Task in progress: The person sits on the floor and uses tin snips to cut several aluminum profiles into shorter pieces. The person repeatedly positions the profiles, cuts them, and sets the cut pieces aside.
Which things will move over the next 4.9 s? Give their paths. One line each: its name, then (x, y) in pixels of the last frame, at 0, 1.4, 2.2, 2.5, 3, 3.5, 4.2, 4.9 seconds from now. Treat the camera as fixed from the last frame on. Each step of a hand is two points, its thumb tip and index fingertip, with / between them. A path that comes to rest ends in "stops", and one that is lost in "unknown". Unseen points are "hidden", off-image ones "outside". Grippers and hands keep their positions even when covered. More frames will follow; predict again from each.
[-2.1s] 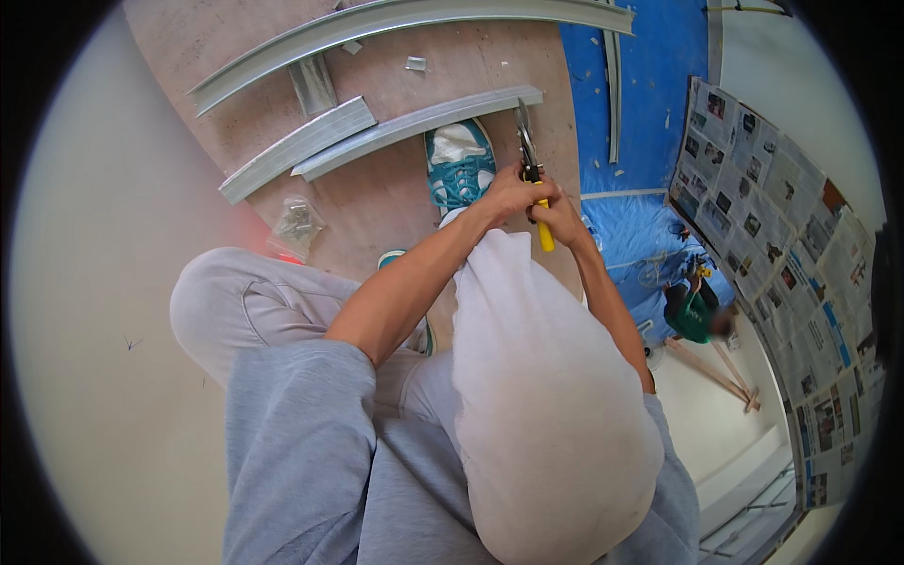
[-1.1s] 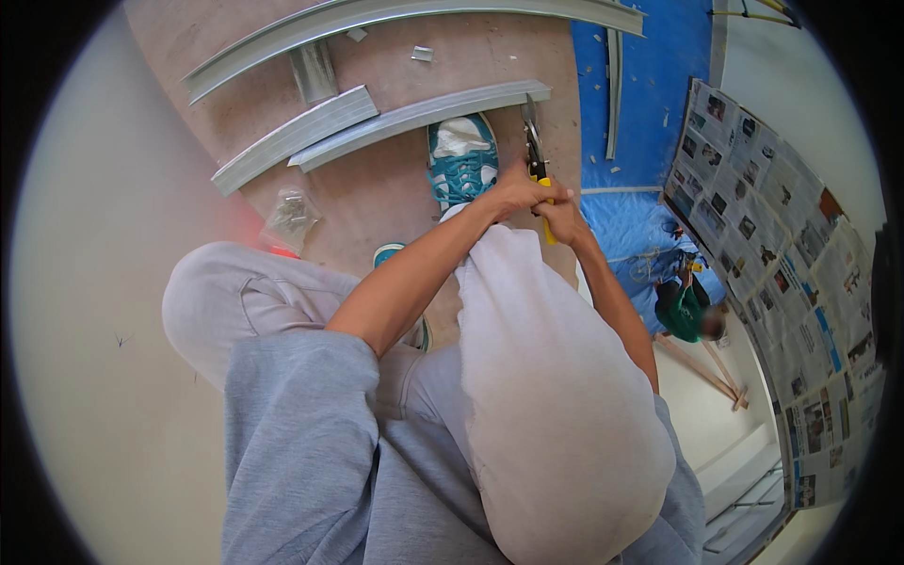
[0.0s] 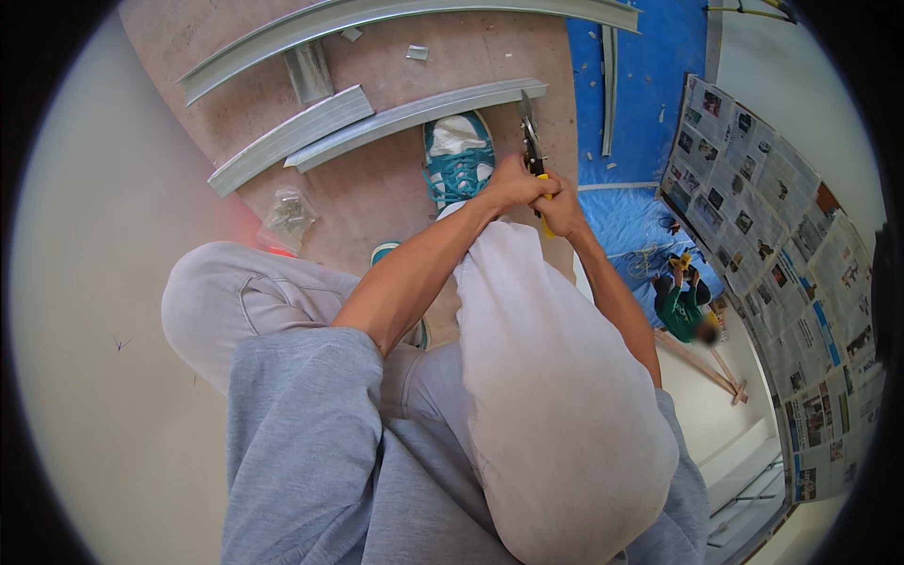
yellow-handled tin snips: (535, 164) (541, 156) (549, 141) (547, 145) (549, 178) (549, 164) (554, 166) (565, 207)
medium-length aluminum profile: (414, 113) (411, 113) (384, 79) (300, 85) (313, 126) (307, 118) stops
left hand: (555, 186)/(540, 176) (486, 102)/(488, 83) (484, 84)/(470, 58) (409, 69)/(387, 26) (380, 146)/(364, 93) (391, 123)/(373, 86) (391, 98)/(377, 60) (382, 101)/(372, 70)
right hand: (528, 197)/(524, 177) (532, 189)/(535, 186) (540, 181)/(546, 165) (535, 210)/(538, 180) (524, 230)/(537, 178) (526, 229)/(543, 213) (531, 243)/(545, 213) (551, 295)/(568, 248)

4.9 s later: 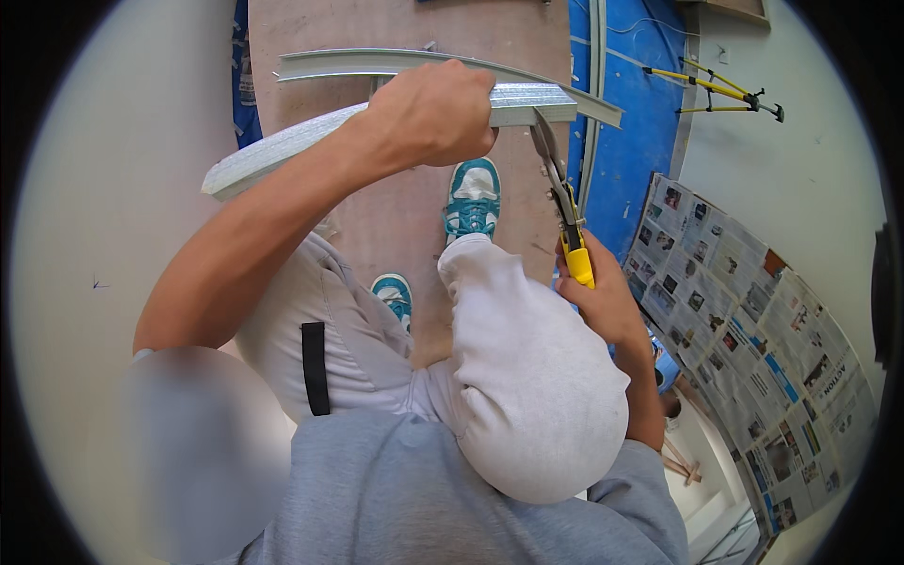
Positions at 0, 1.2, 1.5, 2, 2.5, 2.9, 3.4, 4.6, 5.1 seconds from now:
yellow-handled tin snips: (568, 219) (560, 207) (565, 205) (570, 214) (581, 227) (574, 220) (597, 227) (556, 204) (540, 190)
left hand: (476, 120)/(469, 101) (487, 129)/(470, 111) (489, 122)/(470, 102) (486, 127)/(475, 104) (483, 126)/(473, 102) (481, 131)/(461, 112) (488, 131)/(472, 112) (514, 115)/(491, 85) (485, 103)/(472, 86)
right hand: (556, 280)/(566, 253) (544, 254)/(557, 248) (553, 259)/(563, 247) (559, 274)/(566, 256) (569, 284)/(579, 261) (562, 277)/(583, 249) (590, 290)/(599, 256) (544, 261)/(558, 210) (533, 243)/(549, 198)

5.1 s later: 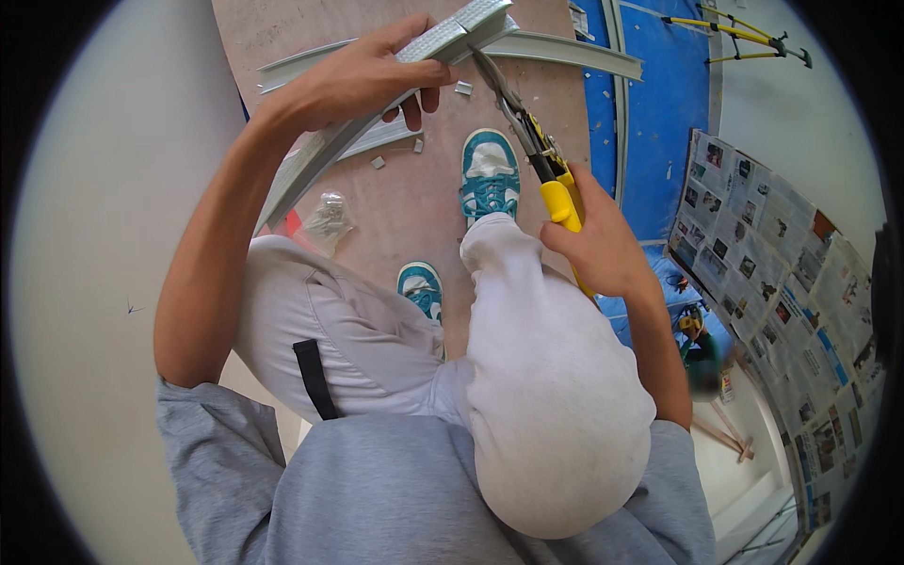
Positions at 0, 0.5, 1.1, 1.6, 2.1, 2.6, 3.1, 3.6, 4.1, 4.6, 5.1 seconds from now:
yellow-handled tin snips: (547, 167) (548, 167) (565, 189) (544, 195) stops
medium-length aluminum profile: (360, 110) (369, 110) (463, 105) (458, 132) stops
left hand: (454, 78)/(445, 62) (446, 90)/(451, 55) (539, 120)/(542, 106) (526, 134)/(535, 121) (513, 130)/(535, 120) (510, 133)/(519, 123) (518, 136)/(533, 117) (580, 231)/(546, 238) (574, 224)/(566, 238) (569, 220)/(560, 231) (560, 213)/(556, 221)
right hand: (542, 230)/(562, 174) (537, 226)/(557, 180) (552, 214)/(558, 204) (533, 218)/(539, 216) (532, 222)/(535, 217) (529, 223)/(529, 225) (534, 226)/(536, 232) (535, 224)/(530, 227) (535, 233)/(527, 233) stops

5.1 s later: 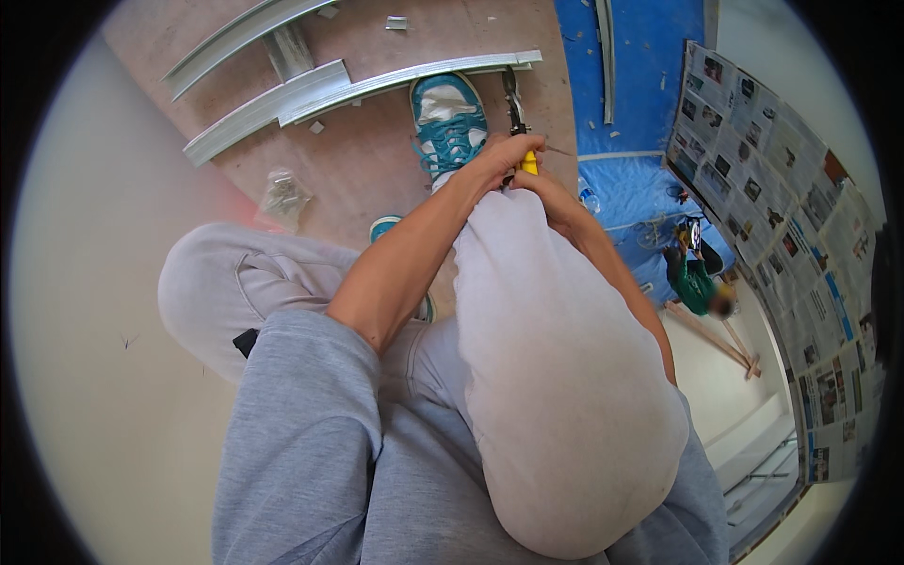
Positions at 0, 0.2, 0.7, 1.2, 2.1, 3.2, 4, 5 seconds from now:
yellow-handled tin snips: (520, 130) (521, 130) (523, 135) (522, 134) (530, 116) (516, 97) (508, 86) (346, 459)
medium-length aluminum profile: (407, 75) (407, 75) (407, 75) (407, 75) (403, 76) (352, 27) (214, 101) (152, 342)
left hand: (540, 145)/(537, 152) (546, 144)/(539, 153) (555, 164)/(546, 171) (559, 152)/(535, 168) (459, 54)/(477, 39) (430, 8)/outside (293, 48)/(280, 35) (275, 334)/(200, 255)
right hand: (510, 174)/(501, 172) (507, 173)/(506, 168) (516, 171)/(514, 183) (517, 164)/(515, 171) (522, 147)/(534, 150) (506, 137)/(505, 132) (500, 115)/(544, 82) (251, 296)/(330, 265)

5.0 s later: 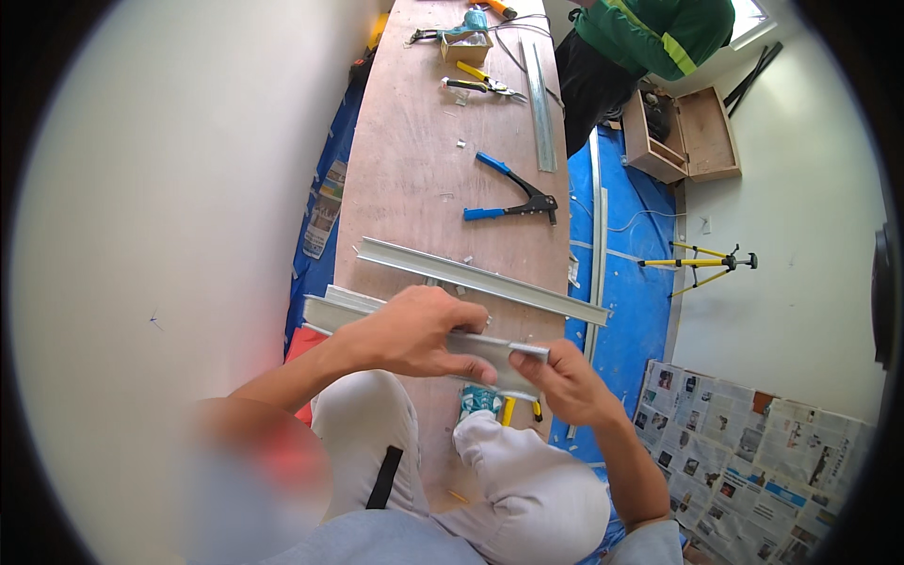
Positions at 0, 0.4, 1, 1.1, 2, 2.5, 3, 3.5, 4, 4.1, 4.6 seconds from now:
medium-length aluminum profile: (431, 345) (433, 352) (446, 374) (440, 364) (434, 353) (437, 369) (419, 353) (415, 353) (410, 359) stops
left hand: (484, 381)/(464, 343) (478, 392)/(465, 355) (481, 403)/(474, 368) (480, 391)/(477, 357) (505, 349)/(512, 330) (525, 356)/(509, 320) (499, 339)/(478, 307) (497, 342)/(475, 309) (494, 339)/(469, 309) stops
right hand: (509, 357)/(506, 374) (520, 380)/(517, 411) (525, 391)/(515, 416) (526, 382)/(515, 401) (576, 277)/(563, 315) (562, 240)/(561, 287) (528, 213)/(528, 255) (532, 219)/(522, 257) (531, 216)/(526, 248) (531, 216)/(527, 251) (525, 220)/(523, 259)

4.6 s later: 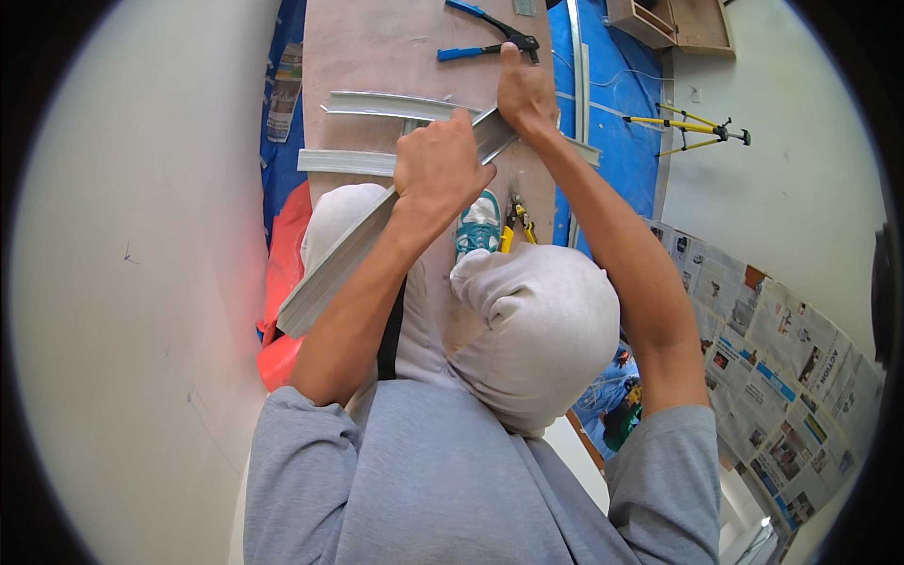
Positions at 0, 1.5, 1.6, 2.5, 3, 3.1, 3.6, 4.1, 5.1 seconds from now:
medium-length aluminum profile: (394, 202) (552, 192) (552, 191) (553, 193) (556, 188) (556, 173) (548, 192) stops
left hand: (488, 166)/(456, 137) (530, 205)/(517, 183) (534, 202)/(524, 179) (543, 202)/(541, 186) (547, 198)/(545, 179) (548, 186)/(542, 169) (550, 200)/(539, 176) (561, 206)/(538, 185) (560, 204)/(537, 190)
right hand: (508, 43)/(508, 86) (544, 204)/(561, 188) (545, 204)/(561, 187) (548, 203)/(563, 186) (552, 196)/(564, 180) (557, 182)/(561, 169) (552, 194)/(570, 186) (552, 188)/(581, 194) (551, 192)/(576, 197)

